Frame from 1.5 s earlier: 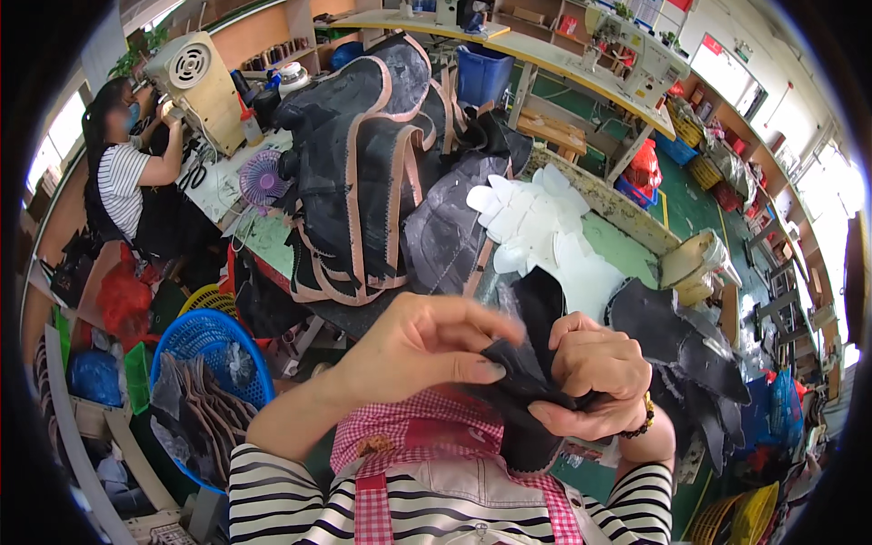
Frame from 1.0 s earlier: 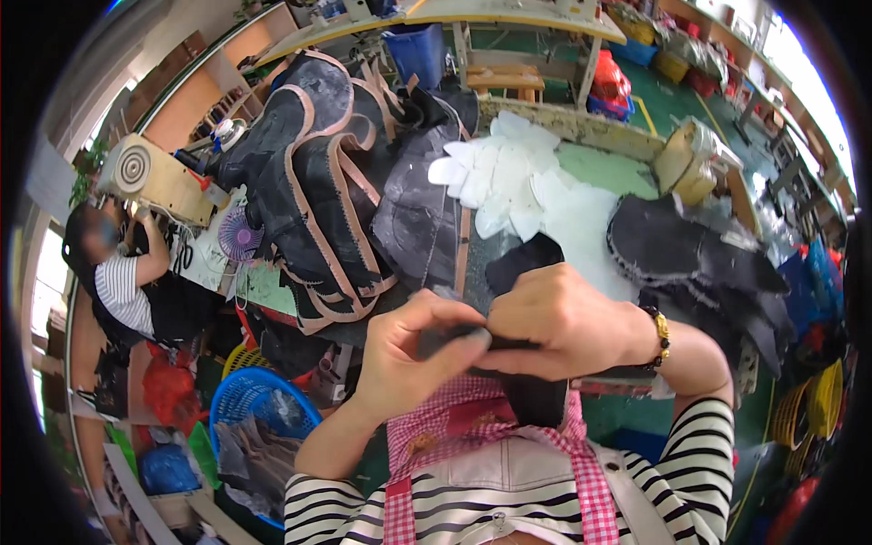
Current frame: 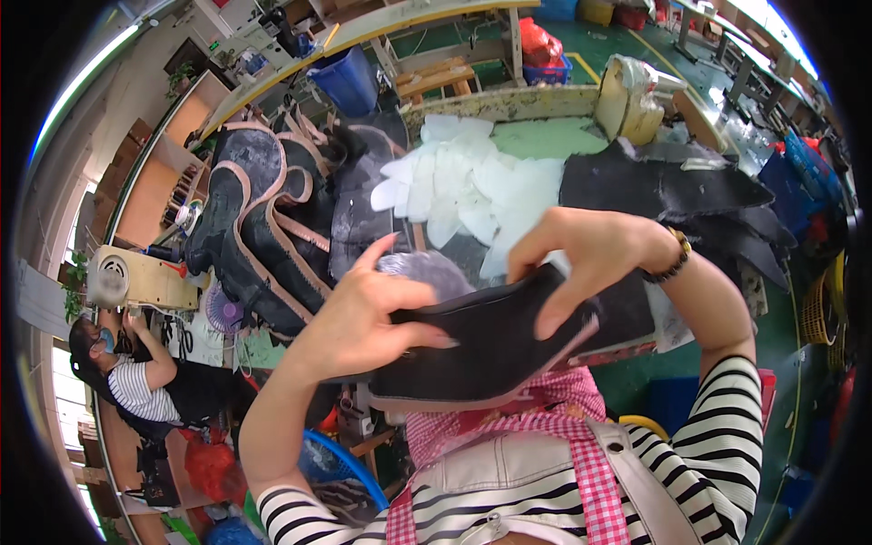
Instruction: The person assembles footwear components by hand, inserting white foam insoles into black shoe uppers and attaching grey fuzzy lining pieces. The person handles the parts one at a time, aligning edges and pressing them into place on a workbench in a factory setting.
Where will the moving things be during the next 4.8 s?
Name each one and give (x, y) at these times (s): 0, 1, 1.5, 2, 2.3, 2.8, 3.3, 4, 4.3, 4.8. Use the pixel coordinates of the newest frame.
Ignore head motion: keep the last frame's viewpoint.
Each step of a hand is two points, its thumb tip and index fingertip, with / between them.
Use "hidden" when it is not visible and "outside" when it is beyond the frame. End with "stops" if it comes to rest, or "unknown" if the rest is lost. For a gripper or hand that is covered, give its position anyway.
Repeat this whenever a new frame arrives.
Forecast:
black shoe upper with tan trim and fuzzy lining: (477, 341) (498, 244) (491, 248) (503, 287) (502, 287) (473, 266) (483, 324) (508, 317) (500, 365) (515, 360)
left hand: (445, 351)/(430, 327) (466, 246)/(464, 223) (462, 302)/(464, 281) (473, 287)/(465, 272) (474, 244)/(477, 225) (400, 207)/(430, 204) (391, 340)/(414, 335) (497, 378)/(505, 348) (466, 357)/(474, 319) (491, 335)/(487, 318)
right hand: (524, 328)/(520, 299) (518, 273)/(509, 235) (508, 254)/(494, 222) (514, 253)/(514, 193) (484, 195)/(493, 221) (537, 298)/(510, 275) (552, 329)/(514, 313) (600, 303)/(602, 276) (586, 336)/(568, 305) (557, 316)/(554, 300)

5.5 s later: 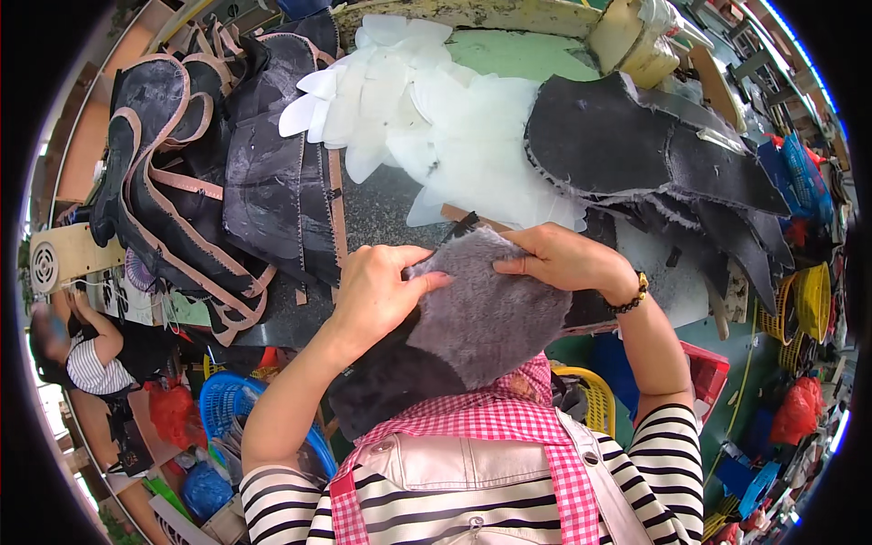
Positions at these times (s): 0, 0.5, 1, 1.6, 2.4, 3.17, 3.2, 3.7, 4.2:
black shoe upper with tan trim and fuzzy lining: (450, 327) (453, 344) (399, 220) (395, 226) (385, 225) (375, 221) (376, 220) (383, 210) (388, 217)
left hand: (441, 284)/(431, 260) (434, 319)/(449, 292) (455, 303)/(462, 228) (398, 323)/(432, 253) (338, 236)/(356, 220) (355, 278)/(364, 267) (358, 277)/(367, 267) (359, 270)/(370, 259) (346, 248)/(351, 239)
right hand: (495, 263)/(499, 252) (498, 250)/(480, 222) (502, 232)/(505, 221) (498, 310)/(478, 244) (467, 325)/(429, 297) (401, 259)/(407, 250) (404, 255)/(409, 247) (422, 230)/(420, 232) (400, 259)/(397, 251)

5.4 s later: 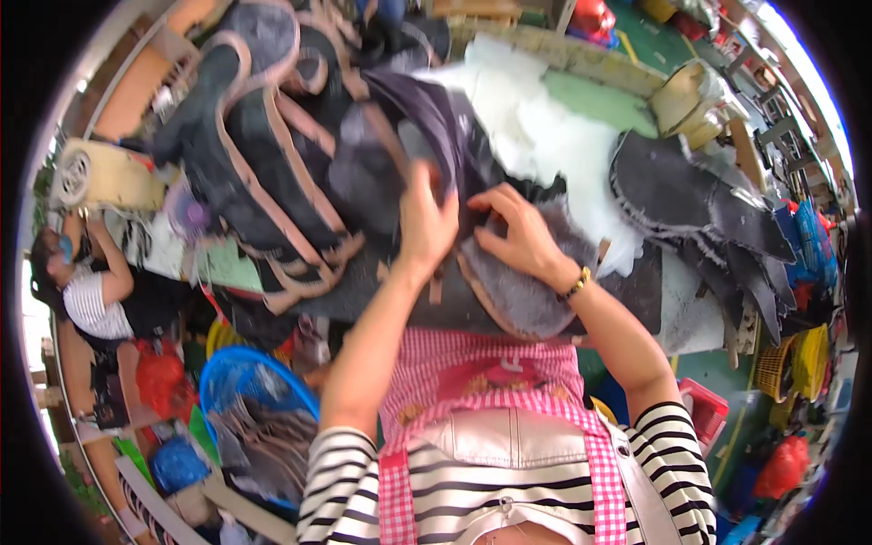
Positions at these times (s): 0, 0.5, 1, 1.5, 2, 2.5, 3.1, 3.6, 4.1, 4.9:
black shoe upper with tan trim and fuzzy lining: (470, 198) (461, 195) (458, 199) (483, 219) (463, 222) (475, 249) (475, 226) (448, 260) (416, 258) (389, 222)
left hand: (447, 190)/(431, 170) (433, 185)/(411, 170) (425, 177)/(395, 179) (442, 189)/(417, 173) (446, 217)/(442, 183) (450, 214)/(447, 206) (446, 235)/(443, 219) (419, 234)/(412, 216) (359, 231)/(354, 210) (310, 212)/(265, 175)
right hand: (483, 227)/(479, 197) (477, 204)/(469, 177) (464, 237)/(454, 207) (485, 337)/(477, 292) (508, 207)/(505, 191) (498, 192)/(496, 115) (487, 157)/(497, 124) (461, 203)/(457, 65) (489, 171)/(478, 181) (469, 221)/(486, 216)

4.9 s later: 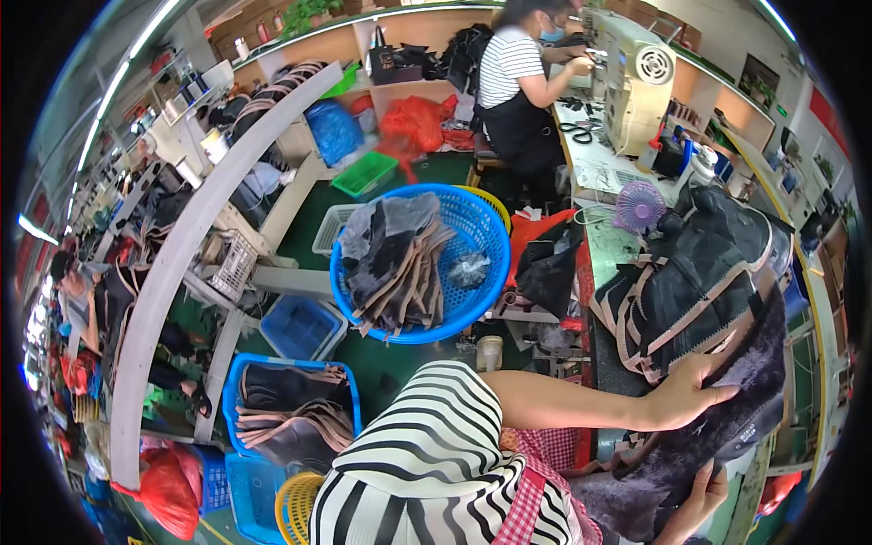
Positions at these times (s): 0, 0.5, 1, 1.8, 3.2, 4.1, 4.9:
black shoe upper with tan trim and fuzzy lining: (708, 422) (758, 347) (684, 484) (607, 204) hidden hidden hidden
black shoe upper with tan trim: hidden hidden hidden hidden (718, 287) (648, 440) (647, 433)
left hand: (734, 388)/(744, 351) (777, 311)/(768, 302) (666, 454)/(668, 465) (580, 282)/(581, 257) (747, 204)/(734, 209) (634, 429)/(646, 449) (675, 520)/(672, 521)
right hand: (700, 464)/(693, 472) (738, 509)/(753, 479) (658, 514)/(666, 502) (664, 488)/(680, 461) (620, 471)/(624, 465) (648, 537)/(680, 525) outside/(699, 535)

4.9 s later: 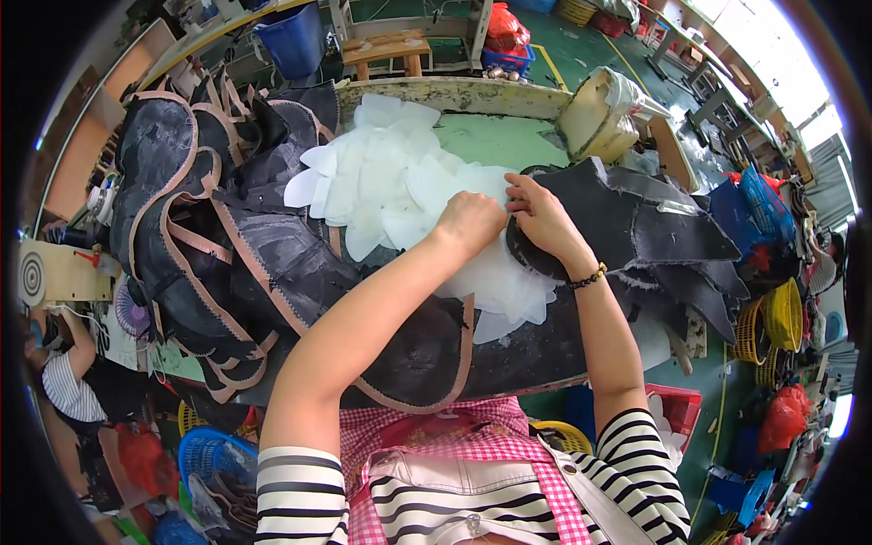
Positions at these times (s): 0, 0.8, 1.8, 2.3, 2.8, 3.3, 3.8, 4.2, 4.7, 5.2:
black shoe upper with tan trim: (347, 307) (347, 307) (379, 311) (401, 337) (401, 337) (401, 337) (401, 337) (401, 337) (399, 350) (390, 351)
white half-moon toe insert: hidden (380, 294) (493, 325) (513, 328) stops
white notched heel insert: hidden hidden hidden hidden hidden hidden (406, 97) (440, 161) (430, 430) (351, 376)
left hand: (477, 224)/(477, 229) (305, 295)/(320, 287) (349, 367)/(363, 343) (368, 257)/(346, 239) (365, 213)/(351, 207) (373, 169)/(369, 164) (387, 196)/(380, 185) (338, 339)/(329, 282) (362, 402)/(365, 378) (324, 395)/(332, 399)
right hand: (523, 216)/(508, 177) (463, 271)/(448, 263) (475, 264)/(464, 238) (413, 208)/(412, 176) (431, 188)/(426, 167) (406, 202)/(410, 176) (428, 93)/(437, 120) (419, 198)/(427, 173) (450, 449)/(430, 411) (394, 402)/(374, 365)

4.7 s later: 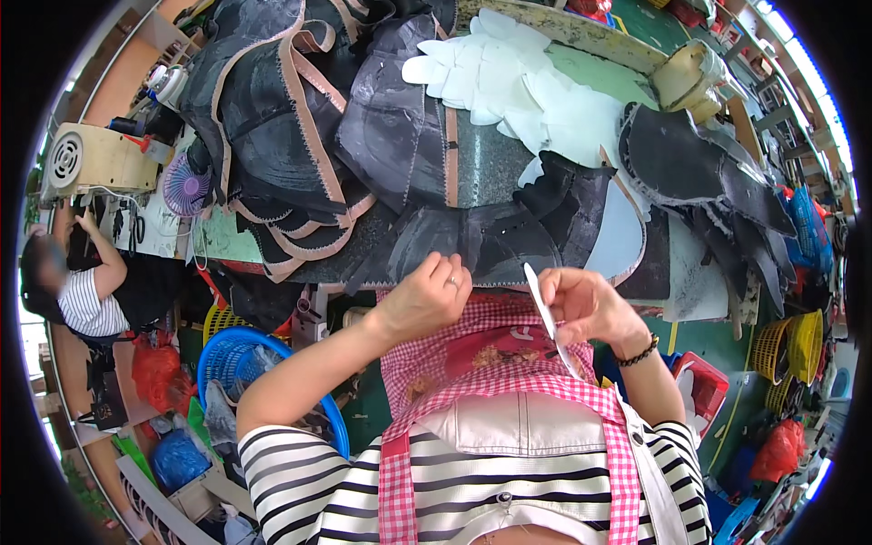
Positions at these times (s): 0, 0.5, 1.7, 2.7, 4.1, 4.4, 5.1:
black shoe upper with tan trim: (497, 243) (510, 225) (508, 229) (357, 133) (547, 237) (565, 230) (514, 349)
white notched heel insert: (545, 313) (462, 247) (459, 251) hidden hidden hidden hidden
grey fuzzy lining with black backing: (698, 174) (698, 174) (698, 174) hidden (708, 151) (816, 172) (606, 237)
left hand: (448, 293)/(458, 266) (428, 264)/(433, 272) (438, 300)/(438, 290) (359, 257)/(353, 196) (603, 255)/(618, 215) (585, 274)/(590, 265) (584, 299)/(555, 278)
right hand: (566, 335)/(546, 294) (502, 284)/(490, 239) (479, 301)/(475, 277) (525, 56)/(511, 81) (714, 178)/(709, 176) (783, 196)/(786, 192) (618, 321)/(606, 308)

